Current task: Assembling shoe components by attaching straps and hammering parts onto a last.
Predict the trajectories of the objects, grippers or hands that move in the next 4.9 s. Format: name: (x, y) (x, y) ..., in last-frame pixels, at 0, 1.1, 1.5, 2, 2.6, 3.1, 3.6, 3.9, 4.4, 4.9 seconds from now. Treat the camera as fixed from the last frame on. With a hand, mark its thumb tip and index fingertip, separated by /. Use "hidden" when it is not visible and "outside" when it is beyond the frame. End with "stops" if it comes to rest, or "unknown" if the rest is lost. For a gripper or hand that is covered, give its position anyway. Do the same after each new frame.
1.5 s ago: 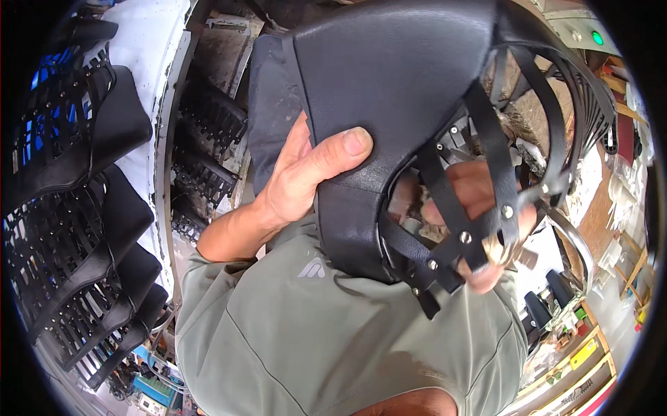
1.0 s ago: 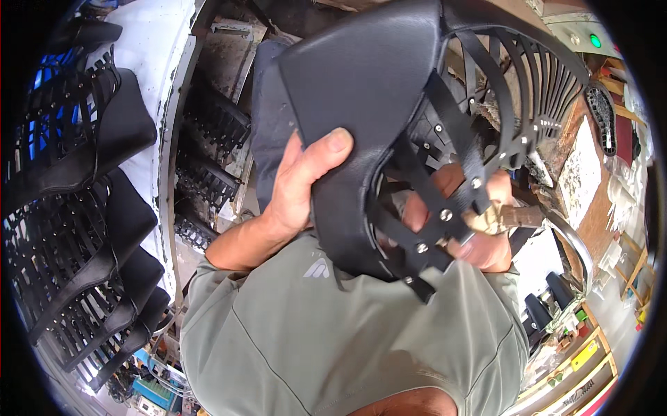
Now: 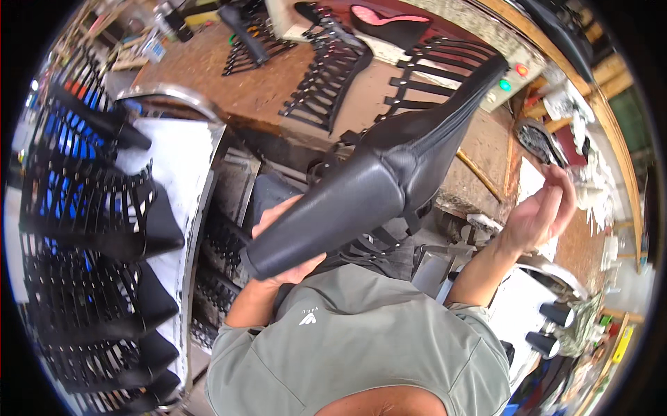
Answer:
black strappy boot with wedge sole attached: (386, 177) (431, 209) (361, 98) (340, 33) outside hidden hidden hidden outside outside
black wedge sole with white top: hidden hidden hidden hidden hidden hidden hidden hidden (517, 195) (526, 160)
left hand: (324, 255)/(303, 207) (413, 220)/(413, 168) (384, 175)/(339, 127) (118, 130)/(184, 56) outside (328, 3)/outside (481, 272)/(479, 250) (441, 278)/(455, 279) (509, 251)/(513, 216) (296, 13)/(261, 8)
right hand: (545, 184)/(556, 166) (454, 227)/(474, 195) (404, 213)/(445, 178) (453, 68)/(450, 11) outside (372, 60)/(380, 45) (520, 292)/(526, 288) (470, 272)/(478, 272) (467, 228)/(514, 220) (527, 188)/(540, 180)

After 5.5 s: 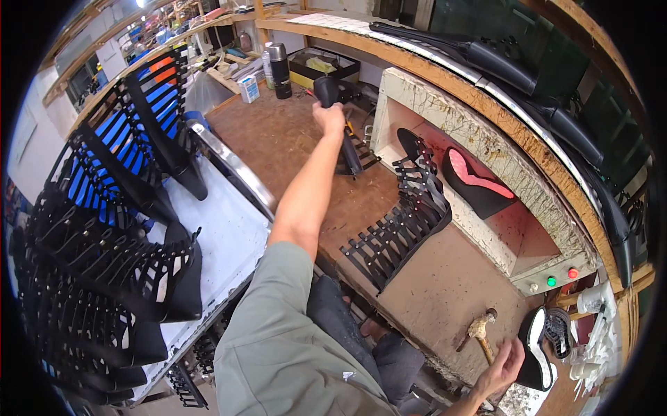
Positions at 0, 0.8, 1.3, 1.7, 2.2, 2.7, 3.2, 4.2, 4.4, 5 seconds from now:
black strappy boot upper: (409, 213) (402, 206) (396, 222) (291, 351) (374, 367) (366, 356) (375, 354) (480, 413) outside outside
black strappy boot upper: (346, 125) (504, 331) (499, 325) (421, 203) (415, 231) stops
black wedge sole with white top: (477, 184) (477, 184) (477, 184) (477, 184) (477, 184) (478, 189) (454, 299) (441, 338) (473, 304) (481, 304)
left hand: (338, 104)/(326, 103) (393, 130)/(381, 127) (378, 153)/(371, 155) (226, 393)/(219, 394) (387, 352)/(401, 343) (372, 337)/(385, 308) (379, 353)/(388, 316) (437, 298)/(439, 265) (468, 312)/(484, 286) (459, 354)/(486, 292)
right hand: (507, 345)/(513, 338) (531, 339)/(533, 326) (529, 317)/(524, 313) (448, 176)/(455, 167) (440, 212)/(448, 213) (500, 192)/(507, 189) (481, 320)/(500, 305) (482, 369)/(482, 365) (455, 382)/(453, 372) (444, 370)/(443, 369)

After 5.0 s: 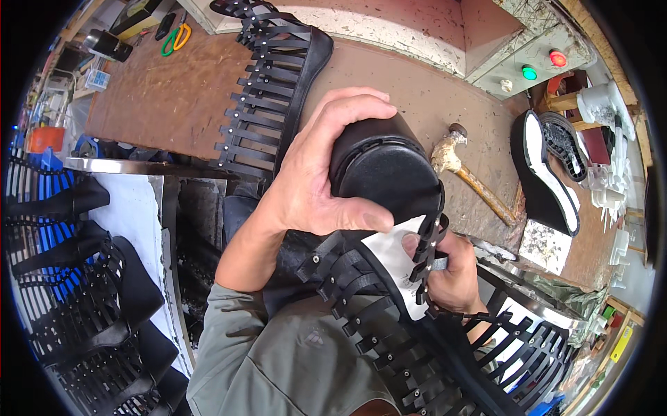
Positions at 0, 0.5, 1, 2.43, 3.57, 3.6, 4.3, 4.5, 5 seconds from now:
black strappy boot upper: (417, 312) (419, 316) (416, 313) (435, 306) (437, 332) (440, 329) (499, 239) (468, 286) outside
black wedge sole with white top: (370, 137) (363, 143) (360, 145) (404, 160) (431, 208) (432, 210) (338, 353) (377, 342) outside
left hand: (388, 239)/(387, 107) (403, 214)/(399, 111) (398, 210)/(395, 115) (387, 222)/(417, 117) (393, 210)/(390, 156) (389, 202)/(383, 151) (335, 305)/(291, 268) (310, 264)/(322, 251) (322, 378)/(341, 333)
right hand: (403, 247)/(404, 243) (417, 263)/(411, 246) (417, 263)/(409, 244) (414, 218)/(422, 244) (394, 253)/(397, 250) (396, 253)/(397, 248) (477, 211)/(473, 204) (452, 249)/(448, 217) (359, 404)/(371, 374)

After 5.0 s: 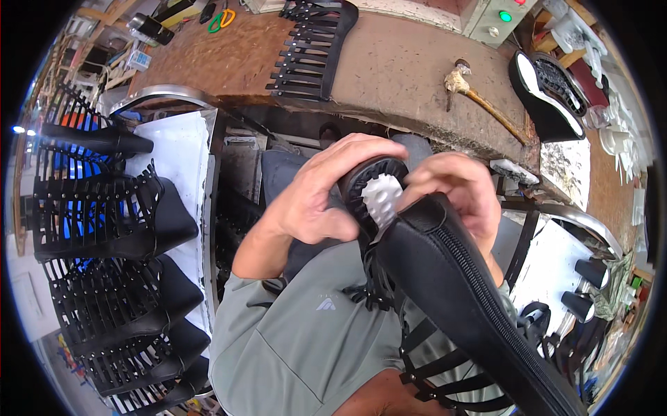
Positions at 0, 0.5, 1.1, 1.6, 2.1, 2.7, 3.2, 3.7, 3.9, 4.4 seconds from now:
black strappy boot upper: (448, 291) (461, 280) (474, 273) (492, 259) (460, 176) (446, 182) (453, 176) (416, 99) (273, 176) (266, 297)
black wedge sole with white top: (373, 196) (376, 203) (390, 219) (416, 222) (366, 223) (356, 234) (361, 237) (359, 183) (383, 191) (365, 227)
left hand: (377, 210)/(391, 153) (370, 272)/(398, 167) (403, 296)/(417, 174) (433, 245)/(432, 176) (399, 132)/(383, 137) (390, 185)/(376, 119) (390, 171)/(377, 132) (349, 120)/(358, 101) (337, 149)/(349, 127) (301, 247)/(314, 211)
right hand: (423, 227)/(428, 166) (417, 215)/(427, 190) (426, 227)/(435, 196) (433, 208)/(426, 155) (391, 140)/(384, 119) (397, 185)/(399, 164) (401, 192)/(404, 170) (409, 123)/(396, 113) (376, 175)/(363, 134) (381, 258)/(366, 181)

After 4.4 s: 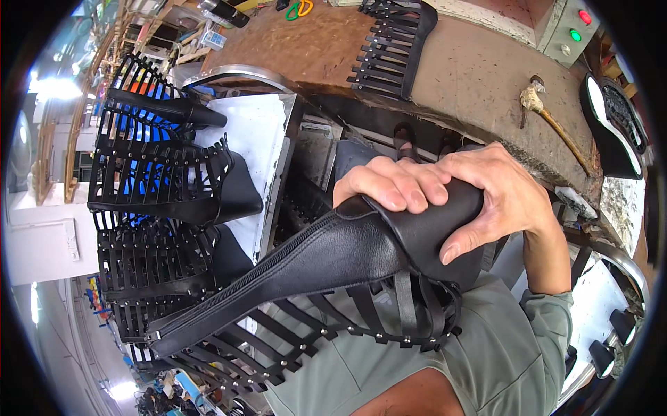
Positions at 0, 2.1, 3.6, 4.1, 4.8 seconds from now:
black strappy boot upper: (328, 281) (480, 218) (453, 254) (430, 219) (441, 190)
black wedge sole with white top: (438, 231) (385, 182) (421, 153) (361, 126) (343, 136)
black wedge sole with white top: (610, 130) (610, 130) (604, 117) (538, 57) outside
left hand: (376, 239)/(396, 206) (375, 111)/(406, 107) (407, 189)/(404, 152) (364, 164)/(361, 141) (336, 159)/(360, 143)
right hand: (445, 264)/(444, 186) (467, 156)/(466, 132) (596, 130)/(622, 131) (564, 99)/(585, 77) outside

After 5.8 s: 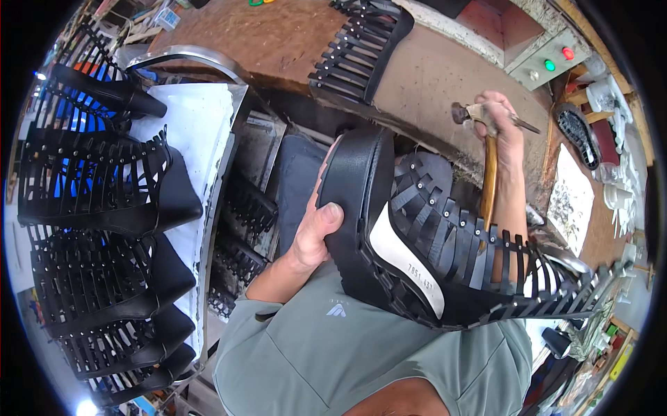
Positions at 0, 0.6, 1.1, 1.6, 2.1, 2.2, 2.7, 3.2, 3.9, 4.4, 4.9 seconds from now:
wooden-handled hammer with taped head: (490, 130) (432, 238) (424, 264) (432, 225) (481, 229) (486, 239) (488, 266) (470, 318) (419, 309) (452, 282) (450, 238)
black strappy boot upper: (453, 265) (450, 314) (448, 318) (455, 306) (444, 284) (452, 285) (448, 285) (437, 284) (440, 276) (454, 283) (464, 293)
black wedge sole with white top: (349, 218) (339, 234) (341, 246) (355, 238) (358, 232) (365, 237) (372, 244) (357, 245) (359, 251) (368, 250) (385, 251)
left hand: (338, 206)/(353, 149) (326, 240)/(347, 181) (330, 222)/(342, 171) (350, 233)/(357, 177) (371, 192)/(390, 140) (387, 204)/(400, 148) (393, 198)/(397, 153) (369, 185)/(373, 163) (369, 189)/(376, 162) (385, 199)/(379, 154) (409, 219)/(402, 146)
right hand: (494, 109)/(482, 99) (416, 265)/(409, 231) (404, 293)/(400, 260) (437, 251)/(442, 206) (479, 249)/(444, 226) (474, 261)/(447, 237) (463, 292)/(447, 277) (435, 327)/(433, 311) (440, 346)/(432, 327) (464, 305)/(459, 279) (466, 300)/(466, 266)

